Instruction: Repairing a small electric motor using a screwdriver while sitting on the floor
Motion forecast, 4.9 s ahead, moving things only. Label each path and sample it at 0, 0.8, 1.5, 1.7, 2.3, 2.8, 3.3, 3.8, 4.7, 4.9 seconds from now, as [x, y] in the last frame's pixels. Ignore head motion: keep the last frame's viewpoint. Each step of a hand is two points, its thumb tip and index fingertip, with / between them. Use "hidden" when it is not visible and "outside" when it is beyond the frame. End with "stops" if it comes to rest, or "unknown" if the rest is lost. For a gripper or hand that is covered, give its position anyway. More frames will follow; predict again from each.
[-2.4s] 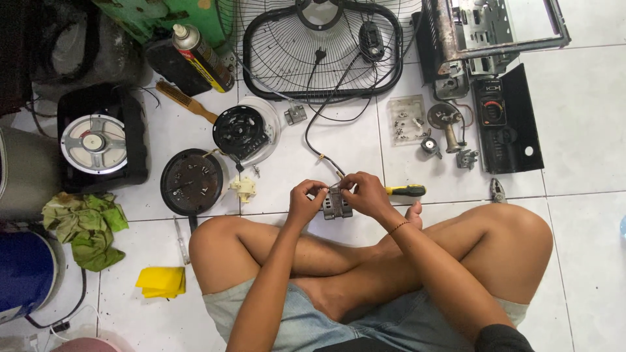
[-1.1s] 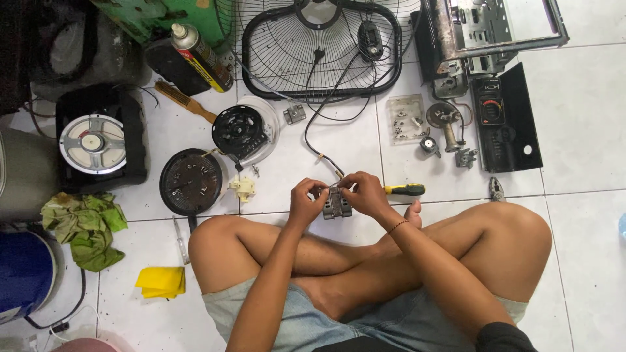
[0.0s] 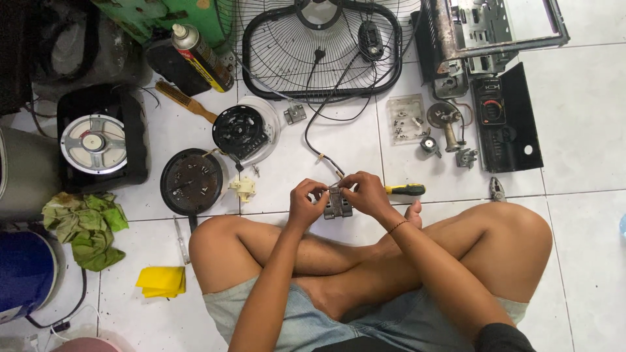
yellow and black screwdriver: [397, 191] [397, 191] [397, 191] [397, 191] [397, 191] [397, 191] [397, 191] [397, 191] [384, 192] [388, 191]
left hand: [327, 193]/[329, 190] [325, 191]/[327, 189] [325, 189]/[326, 187] [325, 190]/[326, 188] [324, 192]/[327, 189] [322, 193]/[327, 188] [322, 196]/[328, 186] [339, 214]/[330, 191] [341, 219]/[328, 189] [344, 227]/[328, 183]
right hand: [343, 191]/[340, 186] [343, 190]/[341, 185] [342, 190]/[340, 186] [344, 190]/[341, 185] [343, 191]/[340, 186] [342, 191]/[339, 186] [342, 191]/[339, 186] [342, 192]/[341, 187] [376, 189]/[372, 190] [387, 184]/[385, 186]

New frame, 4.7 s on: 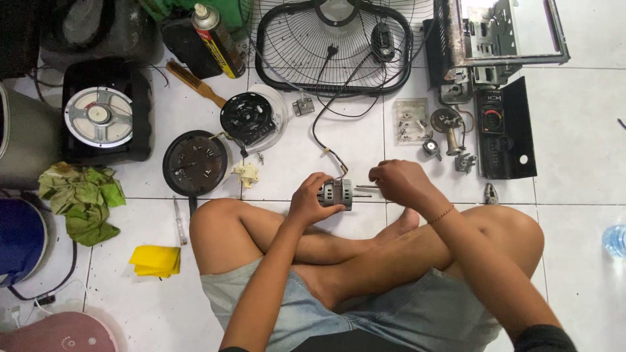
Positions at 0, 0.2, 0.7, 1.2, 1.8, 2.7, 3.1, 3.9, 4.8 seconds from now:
right hand: [380, 182]/[376, 183] [390, 180]/[387, 181] [382, 185]/[381, 172] [392, 186]/[391, 180] [372, 184]/[386, 181] [376, 191]/[383, 186] [376, 190]/[384, 186] [380, 190]/[379, 181] [379, 189]/[379, 177]

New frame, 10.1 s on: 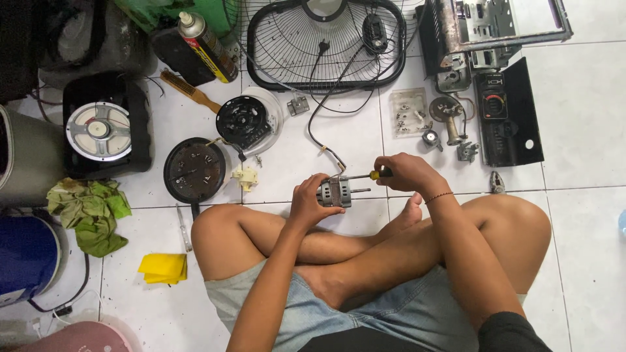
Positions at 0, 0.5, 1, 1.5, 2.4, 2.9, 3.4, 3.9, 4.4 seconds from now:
right hand: [380, 184]/[381, 174] [381, 186]/[380, 169] [384, 184]/[383, 170] [381, 183]/[379, 171] [379, 181]/[378, 173] [378, 184]/[376, 168] [379, 180]/[377, 171] [372, 172]/[376, 177] [376, 180]/[374, 168]

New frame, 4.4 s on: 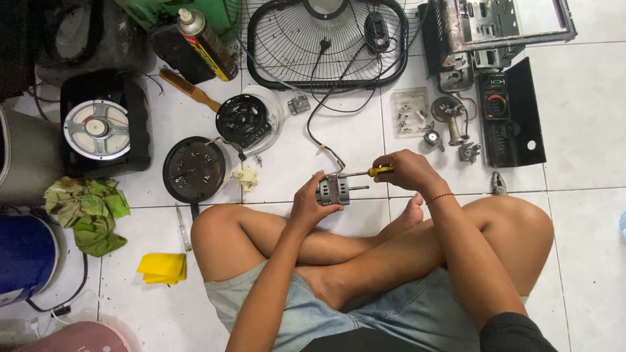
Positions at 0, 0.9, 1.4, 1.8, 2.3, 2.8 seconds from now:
right hand: [377, 181]/[375, 169] [372, 180]/[368, 169] [376, 183]/[374, 184] [373, 188]/[372, 174] [370, 177]/[369, 168] [369, 184]/[372, 180]

